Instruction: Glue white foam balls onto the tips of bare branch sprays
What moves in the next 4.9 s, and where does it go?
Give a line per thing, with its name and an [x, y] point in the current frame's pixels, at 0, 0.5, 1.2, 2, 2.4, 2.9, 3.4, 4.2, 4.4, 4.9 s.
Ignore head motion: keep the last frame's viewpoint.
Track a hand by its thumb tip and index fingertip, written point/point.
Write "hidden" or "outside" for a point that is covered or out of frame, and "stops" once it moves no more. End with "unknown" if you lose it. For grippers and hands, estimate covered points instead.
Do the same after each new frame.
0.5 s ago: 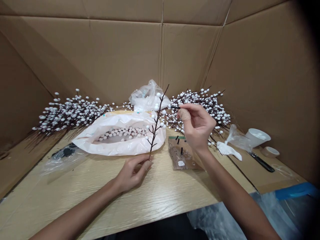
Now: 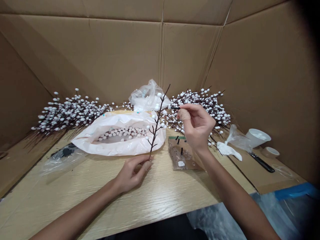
brown branch spray with white balls: [158, 121] [159, 120] [160, 121] [160, 121] [167, 125] [171, 130] [180, 130] stops
small black glue applicator stick: [175, 108] [177, 109] [177, 109] [187, 106] [208, 95] [219, 101] [222, 101] [218, 102] stops
left hand: [149, 164]/[153, 161] [150, 163]/[153, 161] [150, 164]/[154, 161] [149, 164]/[154, 161] [150, 166]/[154, 165] [150, 164]/[155, 165] [151, 167]/[156, 167] stops
right hand: [182, 112]/[180, 108] [184, 113]/[181, 109] [184, 112]/[181, 110] [193, 107]/[192, 105] [213, 100]/[215, 96] [226, 101]/[224, 101] [228, 99]/[226, 100] [224, 100]/[222, 101] stops

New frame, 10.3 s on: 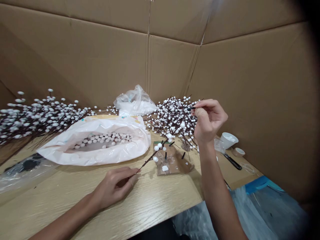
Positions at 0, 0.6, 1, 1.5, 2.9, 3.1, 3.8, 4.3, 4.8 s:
brown branch spray with white balls: [166, 141] [165, 141] [165, 141] [159, 138] [144, 130] [143, 130] [135, 126] [131, 120] outside
small black glue applicator stick: [191, 108] [190, 108] [190, 109] [191, 108] [189, 162] [188, 162] [189, 164] stops
left hand: [134, 178]/[142, 173] [134, 178]/[142, 174] [135, 178]/[142, 174] [133, 177]/[140, 172] [134, 172]/[139, 166] [134, 172]/[139, 166] [132, 173]/[139, 168] [128, 171]/[131, 169] [107, 144]/[106, 143]
right hand: [197, 109]/[195, 109] [197, 110]/[195, 109] [197, 109]/[194, 109] [196, 108]/[195, 107] [193, 161]/[192, 162] [192, 161]/[191, 162] [137, 161]/[134, 156] [123, 149]/[124, 155] [103, 66]/[102, 71]

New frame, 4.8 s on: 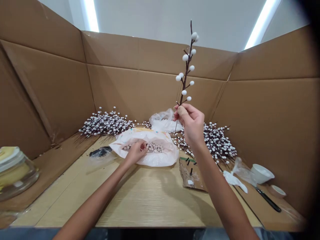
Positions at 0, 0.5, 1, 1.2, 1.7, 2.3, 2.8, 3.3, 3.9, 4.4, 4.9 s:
brown branch spray with white balls: [186, 75] [192, 69] [193, 65] [191, 68] [186, 67] [170, 75] [170, 76] [167, 77] [166, 79] [164, 81] [160, 83]
white foam ball: hidden hidden hidden [156, 121] [169, 107] [170, 107] [171, 107] stops
left hand: [149, 147]/[148, 147] [152, 146]/[149, 143] [152, 141]/[154, 138] [155, 119]/[158, 115] [163, 105]/[165, 102] [163, 108]/[165, 104] [162, 109]/[166, 102] [166, 107]/[171, 102] [166, 109]/[170, 105] stops
right hand: [178, 108]/[176, 109] [183, 107]/[181, 109] [190, 108]/[189, 113] [191, 108]/[190, 115] [187, 105]/[185, 111] [181, 111]/[181, 117] [181, 111]/[180, 116] [179, 112]/[178, 116] [178, 112]/[172, 113] [177, 112]/[170, 112] [175, 113]/[169, 114]

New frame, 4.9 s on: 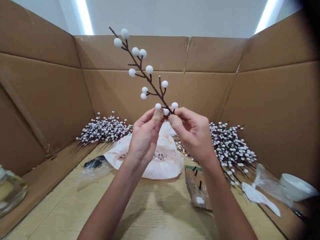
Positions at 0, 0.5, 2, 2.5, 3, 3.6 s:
brown branch spray with white balls: [146, 77] [155, 72] [145, 79] [145, 80] [146, 80] [154, 72]
left hand: [161, 111]/[162, 108] [164, 109]/[167, 106] [171, 112]/[170, 113] [171, 112]/[170, 113] [169, 111]/[172, 113] [160, 109]/[162, 105]
right hand: [170, 117]/[163, 118] [175, 115]/[173, 121] [174, 117]/[172, 124] [173, 118]/[173, 125] [174, 116]/[171, 124] [171, 115]/[168, 121]

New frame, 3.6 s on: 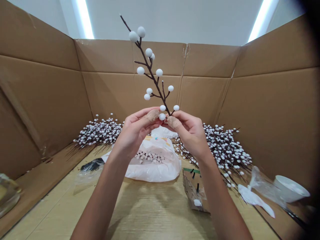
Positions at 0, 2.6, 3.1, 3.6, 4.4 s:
brown branch spray with white balls: [154, 78] [148, 109] [148, 111] [146, 108] [156, 114]
white foam ball: [162, 117] [149, 149] [149, 151] [149, 148] [160, 152]
left hand: [158, 113]/[161, 110] [157, 128]/[147, 123] [158, 129]/[147, 124] [155, 126]/[145, 122] [168, 126]/[153, 123]

